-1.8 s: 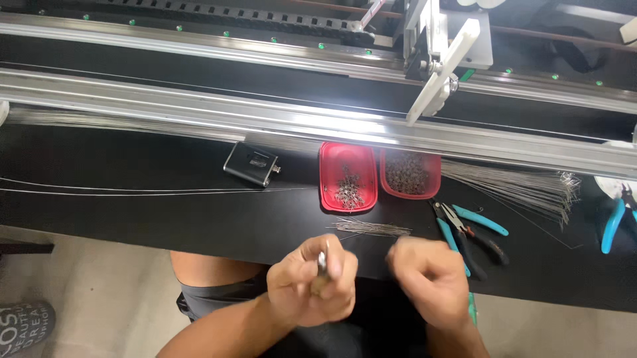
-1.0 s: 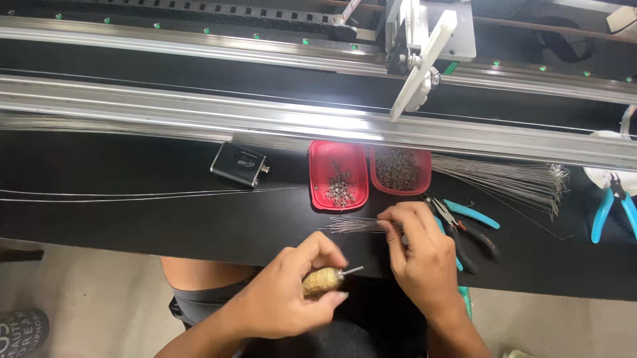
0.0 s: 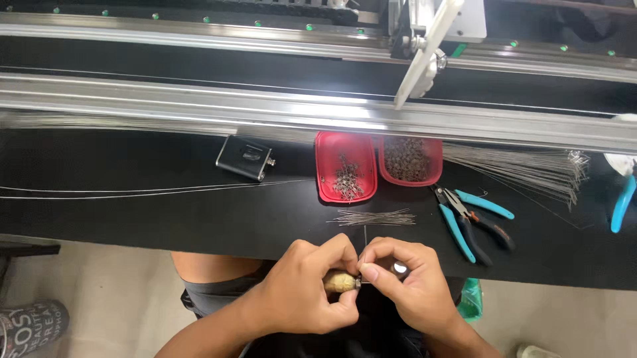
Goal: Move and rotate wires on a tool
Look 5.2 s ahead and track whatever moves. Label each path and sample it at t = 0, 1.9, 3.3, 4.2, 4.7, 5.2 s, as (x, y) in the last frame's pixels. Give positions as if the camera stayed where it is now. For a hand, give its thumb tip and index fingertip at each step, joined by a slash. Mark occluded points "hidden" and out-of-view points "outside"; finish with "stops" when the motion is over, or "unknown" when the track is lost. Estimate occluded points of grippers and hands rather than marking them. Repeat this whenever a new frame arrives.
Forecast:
wooden-handled tool with thin metal pin: (342, 282) (332, 276) (334, 264) (349, 272) (355, 277) (351, 271)
wooden winding handle with metal sleeve: (399, 268) hidden (389, 258) (385, 267) (389, 269) (387, 263)
short thin wire: (365, 242) hidden hidden (371, 301) (374, 293) (366, 256)
left hand: (349, 293)/(348, 273) (336, 286)/(341, 270) (341, 280)/(343, 270) (351, 285)/(361, 260) (354, 284)/(356, 279) (353, 283)/(351, 270)
right hand: (363, 266)/(363, 271) outside (395, 266)/(395, 254) (381, 274)/(384, 259) (409, 269)/(381, 265) (382, 270)/(385, 259)

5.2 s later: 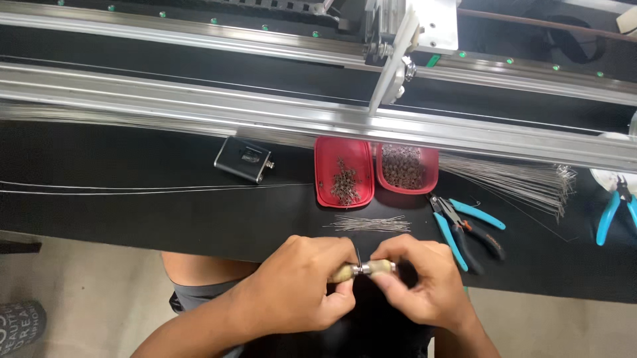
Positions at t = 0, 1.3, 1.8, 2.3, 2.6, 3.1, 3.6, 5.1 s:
wooden-handled tool with thin metal pin: (343, 272) (330, 259) (338, 271) (342, 276) (331, 267) (338, 272) (338, 268) (332, 270)
wooden winding handle with metal sleeve: (379, 266) (426, 255) (395, 263) (385, 266) (378, 267) (367, 270) stops
short thin wire: hidden hidden (369, 242) (357, 250) (358, 273) (358, 312) (351, 264) (356, 278)
left hand: (345, 285)/(344, 272) (335, 270)/(336, 257) (352, 288)/(346, 264) (344, 285)/(353, 269) (337, 282)/(344, 265) (342, 284)/(349, 267) (345, 281)/(345, 245) (334, 284)/(352, 265)
right hand: (374, 273)/(377, 262) (393, 241)/(389, 248) (361, 260)/(360, 266) (377, 240)/(369, 229) (380, 271)/(377, 264) (380, 261)/(363, 252) (368, 260)/(370, 266) (362, 274)/(369, 256)

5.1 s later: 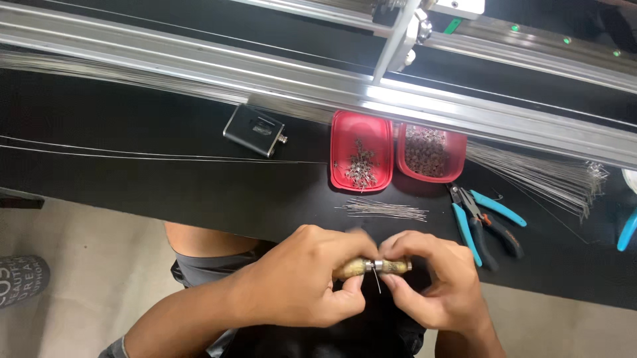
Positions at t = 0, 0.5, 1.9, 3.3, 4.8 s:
wooden winding handle with metal sleeve: (392, 266) (399, 261) hidden (422, 260) (395, 273)
short thin wire: (377, 278) (379, 262) (394, 273) hidden hidden
short thin wire: hidden hidden hidden (397, 231) (381, 246)
left hand: (353, 283)/(374, 264) (357, 279)/(361, 260) (381, 290)/(393, 265) (371, 281)/(367, 255) (362, 288)/(376, 242)
right hand: (383, 274)/(392, 255) (394, 267)/(396, 250) (424, 239)/(412, 238) (385, 257)/(388, 264) (399, 272)/(392, 273)

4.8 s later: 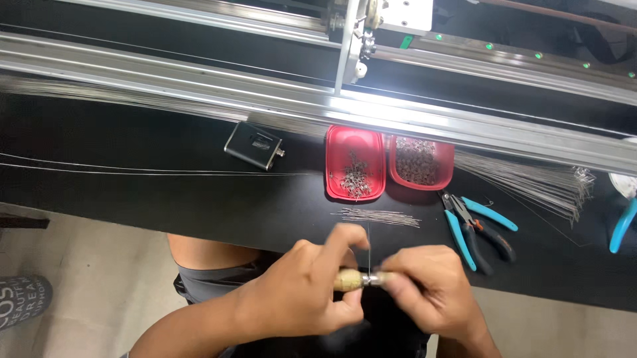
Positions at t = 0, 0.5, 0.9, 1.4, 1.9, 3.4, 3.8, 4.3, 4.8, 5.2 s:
wooden-handled tool with thin metal pin: (349, 280) (351, 281) (351, 275) (357, 271) (338, 240) (350, 267) (354, 271) (357, 278) (342, 267) (352, 276)
wooden winding handle with metal sleeve: (382, 278) (385, 273) (386, 271) (388, 266) (453, 244) hidden (418, 266) (409, 266) (400, 266) (390, 273)
short thin wire: (368, 252) (371, 302) (372, 283) (376, 274) hidden hidden hidden hidden hidden hidden
short thin wire: hidden hidden hidden hidden hidden (383, 270) (393, 237) (373, 251) (369, 263) (367, 273)
left hand: (350, 294)/(362, 248) (350, 287)/(354, 284) (351, 289)/(362, 272) (355, 276)/(352, 264) (345, 249)/(357, 234) (359, 281)/(360, 265) (364, 286)/(361, 267) (360, 288)/(372, 270) (346, 284)/(355, 271) (355, 288)/(369, 255)
right hand: (386, 277)/(380, 278) (397, 270)/(379, 265) (380, 279)/(383, 263) (409, 254)/(403, 285) (439, 255)/(437, 248) (397, 257)/(393, 260) (383, 257)/(382, 263) (389, 244)/(383, 252) (402, 274)/(392, 265) (392, 272)/(388, 279)

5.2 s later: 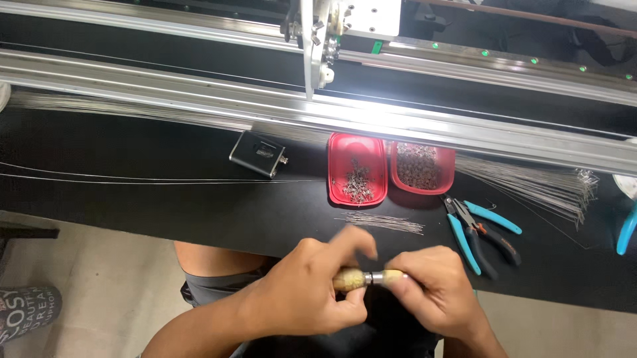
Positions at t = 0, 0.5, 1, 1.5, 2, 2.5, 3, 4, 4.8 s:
wooden-handled tool with thin metal pin: (350, 280) (353, 281) (354, 283) (357, 278) (326, 222) (335, 241) (340, 256) (359, 288) (352, 277)
wooden winding handle with metal sleeve: (388, 277) (389, 275) (386, 277) (388, 273) (404, 266) (421, 259) (437, 252) (407, 264) (385, 276)
short thin wire: (365, 277) (375, 289) (373, 293) (374, 280) hidden hidden hidden hidden hidden
short thin wire: hidden hidden hidden hidden hidden (390, 214) (392, 225) (375, 245) (373, 312)
left hand: (353, 293)/(367, 259) (353, 290)/(346, 289) (357, 293)/(372, 275) (353, 280)/(355, 271) (335, 227)/(353, 210) (341, 251)/(340, 236) (350, 270)/(350, 254) (357, 295)/(372, 278) (358, 291)/(363, 279)
right hand: (390, 277)/(387, 283) (388, 290)/(385, 251) (401, 266)/(398, 289) (397, 256)/(384, 292) (400, 232)/(398, 217) (409, 220)/(405, 220) (409, 231)/(407, 232) (376, 255)/(381, 271) (393, 272)/(381, 262)

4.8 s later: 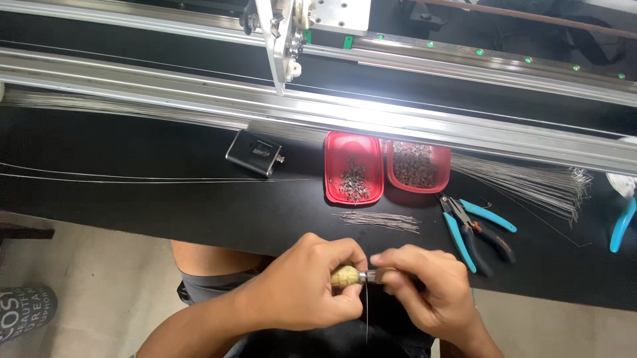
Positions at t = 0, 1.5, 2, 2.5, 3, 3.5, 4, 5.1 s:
wooden-handled tool with thin metal pin: (346, 276) (348, 275) (339, 260) (321, 207) (334, 248) (347, 275) (363, 291) (356, 281)
wooden winding handle with metal sleeve: (379, 275) (385, 268) (415, 248) (425, 252) (435, 256) (411, 269) (407, 261) (389, 281)
short thin wire: (367, 311) (365, 270) hidden hidden hidden hidden hidden hidden
short thin wire: hidden hidden hidden hidden (384, 232) (383, 249) (379, 250) (376, 320)
left hand: (352, 291)/(357, 279) (351, 286)/(358, 274) (340, 272)/(347, 247) (326, 216)/(344, 182) (342, 255)/(344, 244) (358, 291)/(355, 272) (359, 300)/(391, 268) (361, 293)/(367, 278)
right hand: (387, 271)/(376, 261) (383, 275)/(385, 261) (416, 256)/(419, 242) (391, 226)/(393, 224) (408, 236)/(404, 239) (375, 265)/(376, 271) (377, 257)/(378, 263) (401, 272)/(392, 257)

